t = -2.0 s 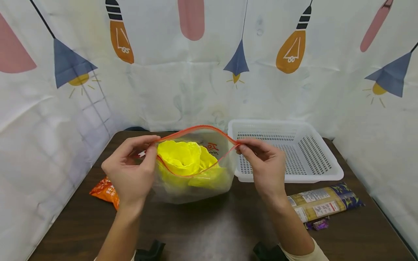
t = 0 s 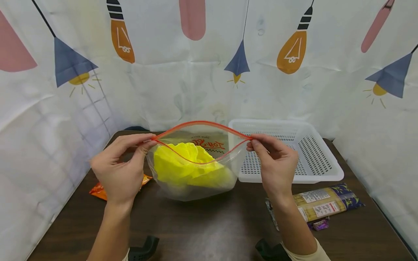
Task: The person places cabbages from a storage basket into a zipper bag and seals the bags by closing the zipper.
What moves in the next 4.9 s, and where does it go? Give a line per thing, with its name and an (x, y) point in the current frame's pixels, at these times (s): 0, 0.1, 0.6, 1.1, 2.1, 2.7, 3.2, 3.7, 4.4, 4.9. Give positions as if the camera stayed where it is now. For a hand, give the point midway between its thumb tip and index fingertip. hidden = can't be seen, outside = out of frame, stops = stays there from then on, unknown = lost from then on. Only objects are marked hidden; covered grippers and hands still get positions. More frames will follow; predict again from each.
clear zipper bag of cabbages with red seal: (195, 163) (198, 164) (193, 161) (196, 164) (195, 166) (193, 169) (193, 169) stops
left hand: (147, 140) (146, 139) (139, 135) (141, 137) (141, 139) (140, 139) (141, 140) (139, 140) (134, 140) (133, 140)
right hand: (245, 140) (245, 140) (245, 139) (246, 139) (202, 155) (146, 143) (148, 141) (158, 143) (177, 143) (198, 145)

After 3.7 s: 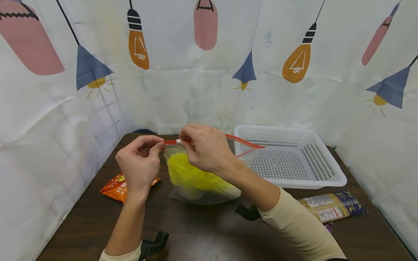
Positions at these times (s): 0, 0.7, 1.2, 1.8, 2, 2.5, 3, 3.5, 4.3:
clear zipper bag of cabbages with red seal: (204, 170) (204, 171) (203, 171) (202, 171) (201, 171) (200, 170) (199, 168) (198, 161) (198, 149)
left hand: (155, 140) (151, 140) (149, 140) (147, 141) (145, 140) (142, 140) (141, 140) (142, 133) (155, 158)
right hand: (173, 143) (190, 144) (210, 146) (229, 148) (234, 148) (249, 146) (247, 145) (239, 131) (231, 154)

